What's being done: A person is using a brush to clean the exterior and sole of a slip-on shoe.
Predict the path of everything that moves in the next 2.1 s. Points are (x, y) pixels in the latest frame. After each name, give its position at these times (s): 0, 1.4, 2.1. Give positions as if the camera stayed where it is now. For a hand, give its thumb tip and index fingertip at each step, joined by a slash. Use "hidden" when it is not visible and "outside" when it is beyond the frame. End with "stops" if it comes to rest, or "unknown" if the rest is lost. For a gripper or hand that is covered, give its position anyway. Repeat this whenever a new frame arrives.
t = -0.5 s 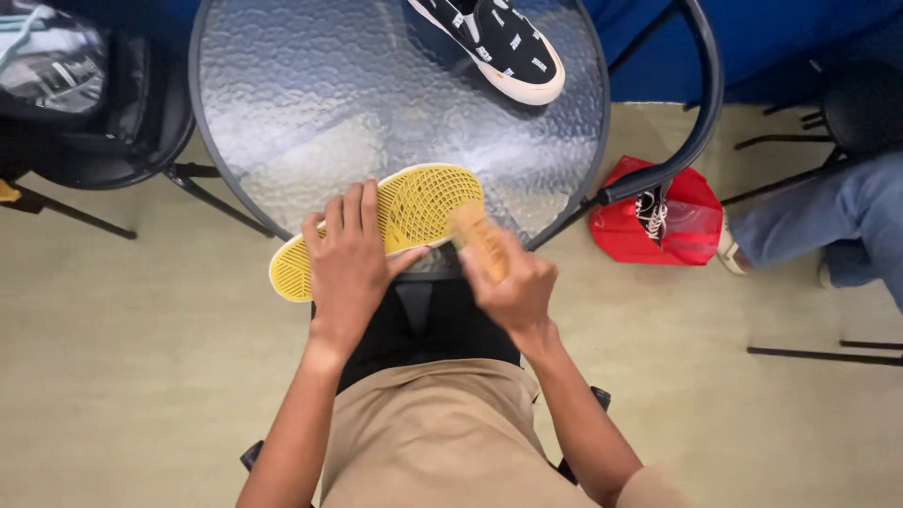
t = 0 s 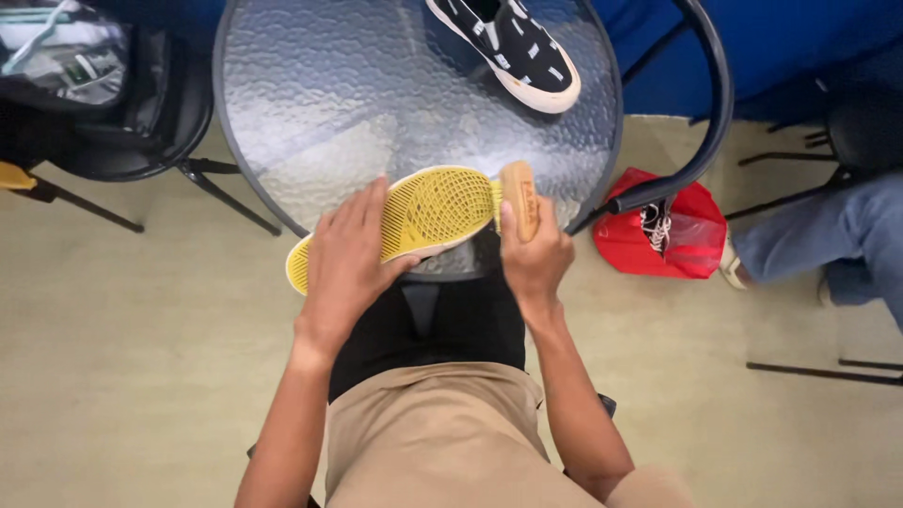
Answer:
slip-on shoe with yellow sole: (395, 226) (376, 198) (375, 198)
wooden shoe brush: (518, 200) (411, 236) (470, 180)
left hand: (417, 258)/(378, 176) (403, 249)/(349, 163) (399, 251)/(356, 166)
right hand: (496, 211)/(514, 207) (419, 212)/(432, 191) (452, 200)/(476, 186)

